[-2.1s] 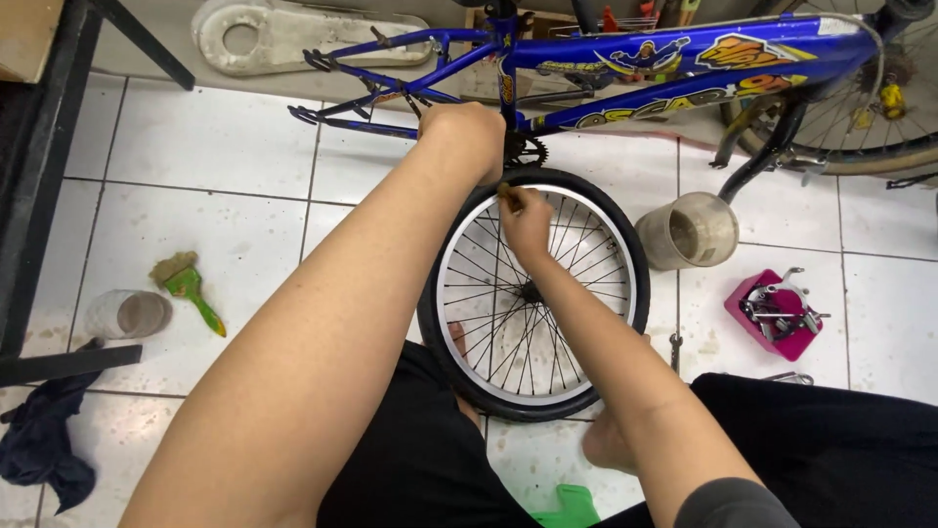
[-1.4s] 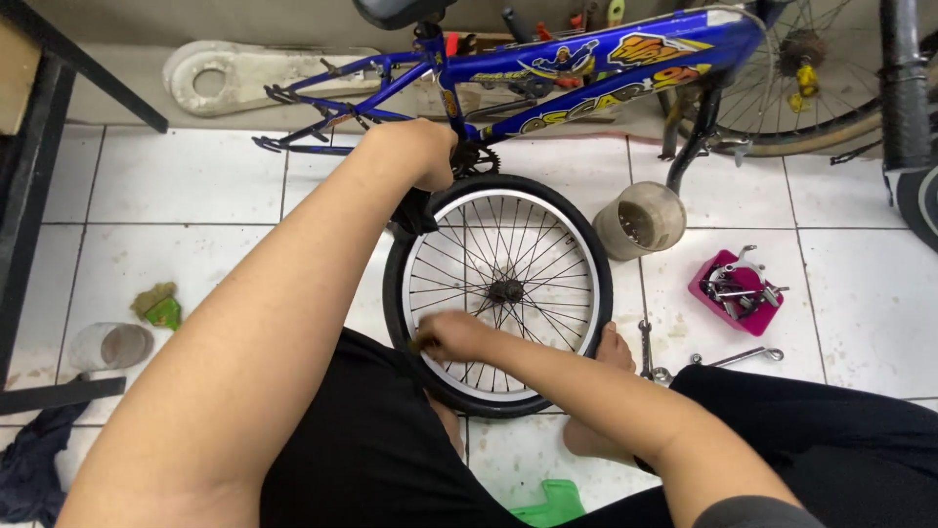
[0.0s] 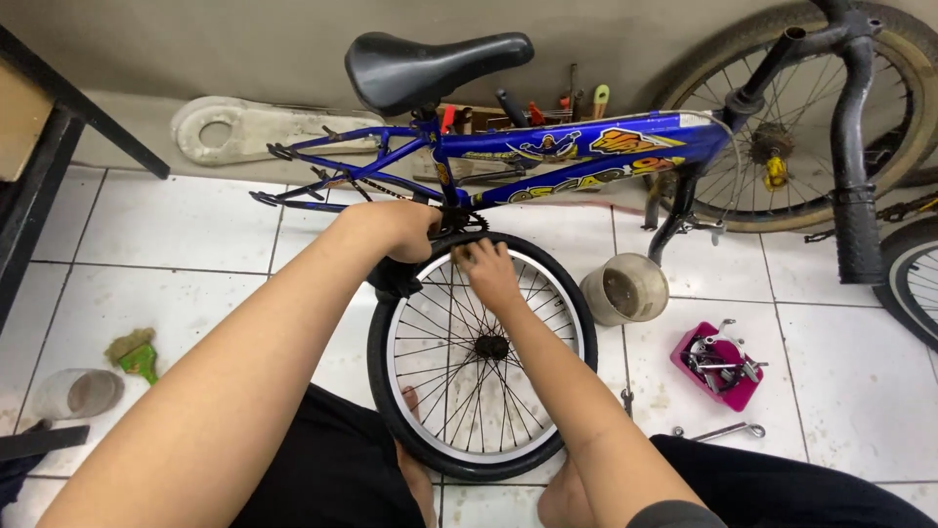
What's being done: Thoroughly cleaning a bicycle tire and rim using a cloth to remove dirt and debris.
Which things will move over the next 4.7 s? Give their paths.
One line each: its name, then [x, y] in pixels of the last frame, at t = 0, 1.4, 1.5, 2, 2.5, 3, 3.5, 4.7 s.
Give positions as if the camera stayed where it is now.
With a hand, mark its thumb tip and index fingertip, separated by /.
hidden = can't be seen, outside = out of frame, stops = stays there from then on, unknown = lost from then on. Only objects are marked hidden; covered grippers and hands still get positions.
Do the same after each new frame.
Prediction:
small brownish scouring pad: [462, 254] hidden hidden [445, 410] [419, 399] [414, 328] [419, 389] [552, 260]
black cleaning cloth: [394, 277] [358, 257] [362, 258] [361, 256] [367, 252] [403, 258] [402, 260] [400, 284]
left hand: [407, 248]/[432, 223] [373, 231]/[382, 215] [366, 226]/[381, 205] [368, 226]/[383, 206] [376, 222]/[390, 206] [403, 225]/[426, 210] [402, 227]/[428, 209] [417, 255]/[432, 240]
right hand: [465, 261]/[456, 255] [551, 386]/[551, 384] [539, 403]/[537, 399] [456, 423]/[458, 433] [431, 403]/[427, 398] [427, 334]/[417, 327] [428, 405]/[423, 394] [548, 278]/[547, 276]

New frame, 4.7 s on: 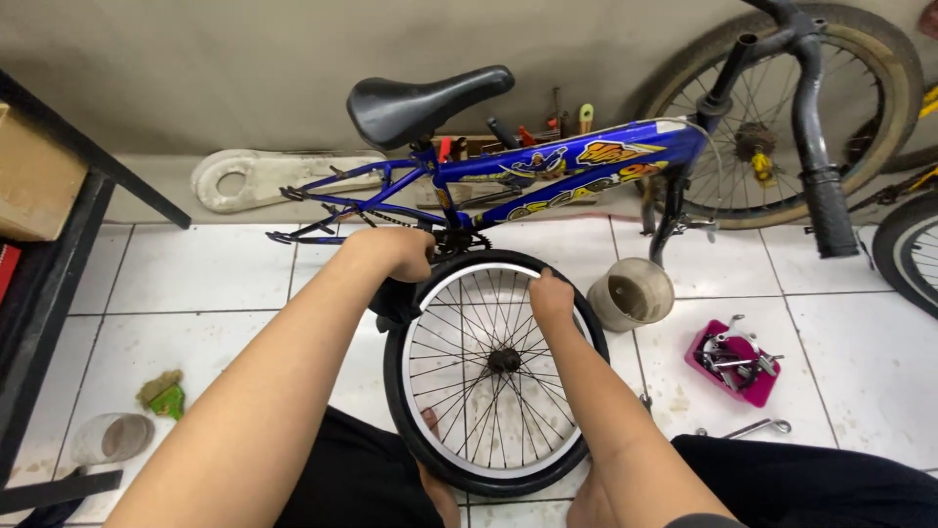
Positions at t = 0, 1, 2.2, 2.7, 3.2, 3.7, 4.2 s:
small brownish scouring pad: [545, 273] hidden [405, 354] [485, 254] [495, 258] [480, 350] [460, 462]
black cleaning cloth: [396, 301] [387, 288] [369, 283] [376, 287] [395, 291] [397, 291] [389, 285]
left hand: [409, 272]/[423, 259] [406, 259]/[415, 234] [379, 252]/[395, 239] [383, 258]/[402, 244] [409, 259]/[424, 241] [410, 259]/[430, 237] [398, 250]/[416, 235]
right hand: [544, 290]/[543, 288] [566, 413]/[570, 412] [403, 356]/[404, 359] [496, 259]/[491, 253] [493, 261]/[492, 256] [410, 321]/[412, 313] [472, 461]/[474, 463]

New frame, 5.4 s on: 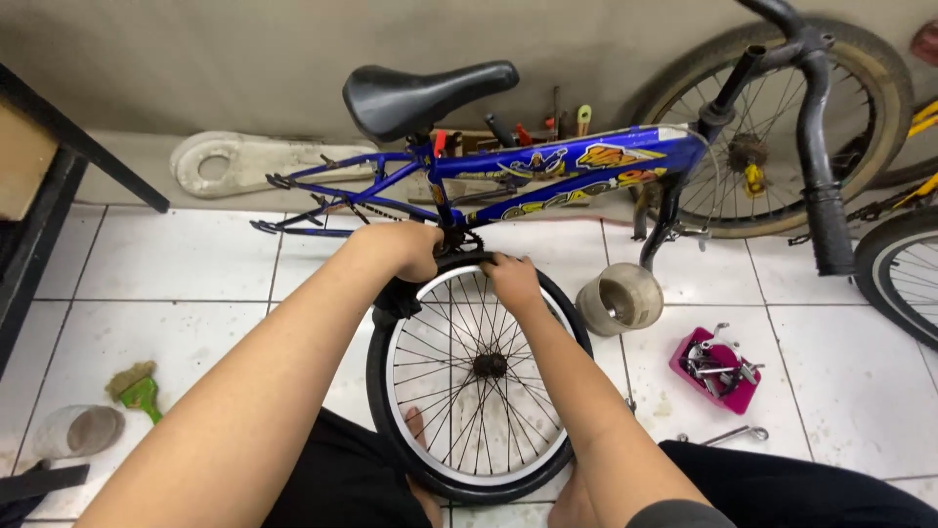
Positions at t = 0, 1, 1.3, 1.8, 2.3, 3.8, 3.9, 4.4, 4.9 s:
small brownish scouring pad: [488, 264] [548, 443] [484, 468] [402, 416] hidden hidden hidden [600, 259] [606, 286]
black cleaning cloth: [397, 299] [379, 297] [404, 287] [397, 285] [394, 288] [402, 284] [404, 286] [428, 288] [467, 274]
left hand: [414, 269]/[434, 244] [413, 274]/[417, 246] [432, 259]/[434, 241] [415, 256]/[425, 237] [405, 256]/[425, 231] [414, 261]/[430, 242] [416, 261]/[432, 239] [430, 272]/[461, 244] [470, 264]/[475, 250]
right hand: [497, 274]/[485, 270] [553, 444]/[555, 443] [477, 458]/[486, 459] [405, 410]/[404, 415] [398, 316]/[399, 318] [537, 272]/[536, 272] [541, 283]/[540, 284] [608, 247]/[607, 244] [611, 270]/[618, 265]

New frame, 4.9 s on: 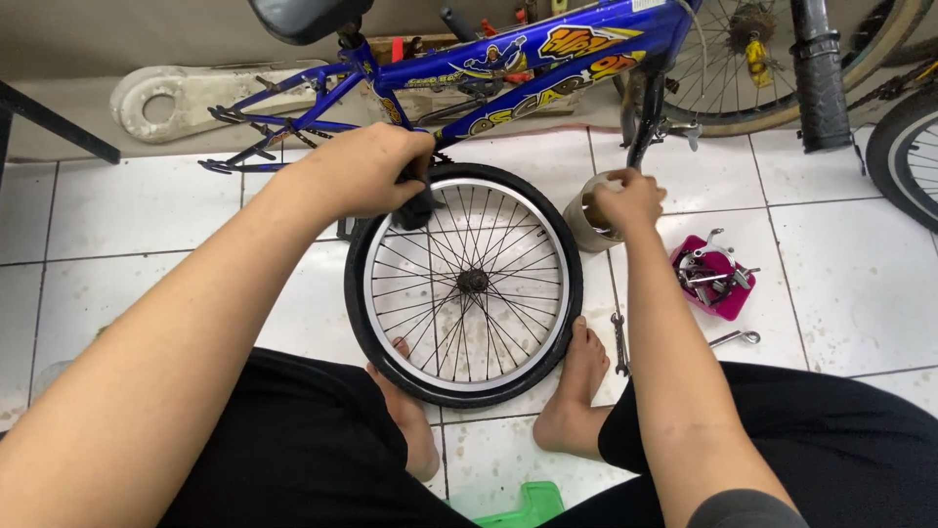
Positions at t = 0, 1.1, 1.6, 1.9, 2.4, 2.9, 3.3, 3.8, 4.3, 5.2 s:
black cleaning cloth: [412, 201] [411, 211] [387, 200] [437, 207] [418, 188] [524, 186] [504, 242] [468, 234] [432, 200] [509, 241]
left hand: [413, 189]/[419, 173] [406, 166]/[403, 161] [421, 198]/[400, 173] [412, 212]/[403, 196] [374, 112]/[386, 151] [379, 203]/[364, 184] [376, 206]/[370, 181] [360, 210]/[358, 179] stops
right hand: [599, 190]/[608, 183] [427, 220]/[427, 185] [421, 207]/[419, 195] [469, 172]/[461, 171] [456, 180]/[446, 174] [541, 114]/[519, 116] [483, 211]/[494, 190] [411, 235]/[403, 215] [426, 219]/[424, 202] [529, 233]/[538, 223]

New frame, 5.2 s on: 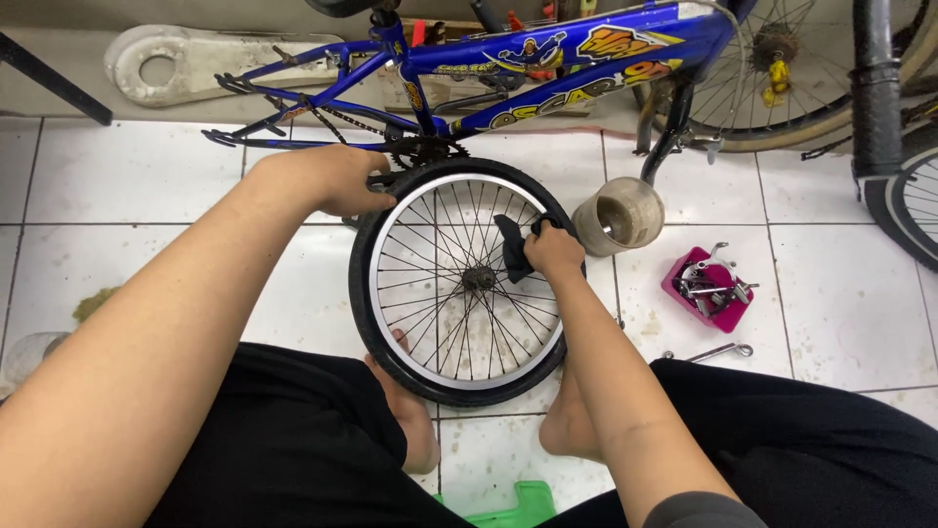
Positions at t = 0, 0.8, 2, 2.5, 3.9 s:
black cleaning cloth: [517, 245] [545, 327] [419, 389] [370, 297] [380, 252]
left hand: [385, 204]/[377, 174] [371, 174]/[355, 164] [377, 189]/[355, 169] [364, 196]/[354, 183] [380, 198]/[373, 177]
right hand: [539, 238]/[546, 229] [547, 321]/[554, 330] [410, 376]/[421, 372] [374, 273]/[373, 271] [390, 271]/[386, 226]

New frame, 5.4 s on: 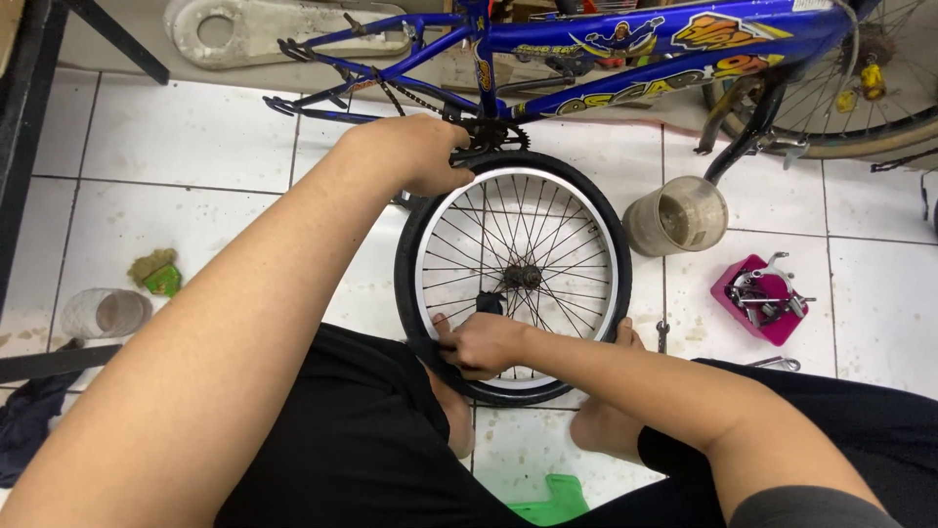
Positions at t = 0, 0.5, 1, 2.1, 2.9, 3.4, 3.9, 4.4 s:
black cleaning cloth: [481, 315] [416, 233] [498, 170] [571, 368] [457, 257] [529, 178] [506, 174] [447, 299]
right hand: [462, 365]/[453, 357] [439, 237]/[424, 236] [508, 198]/[503, 172] [557, 376]/[568, 375] [448, 240]/[447, 223] [542, 172]/[559, 156] [501, 191]/[505, 171] [432, 328]/[413, 308]

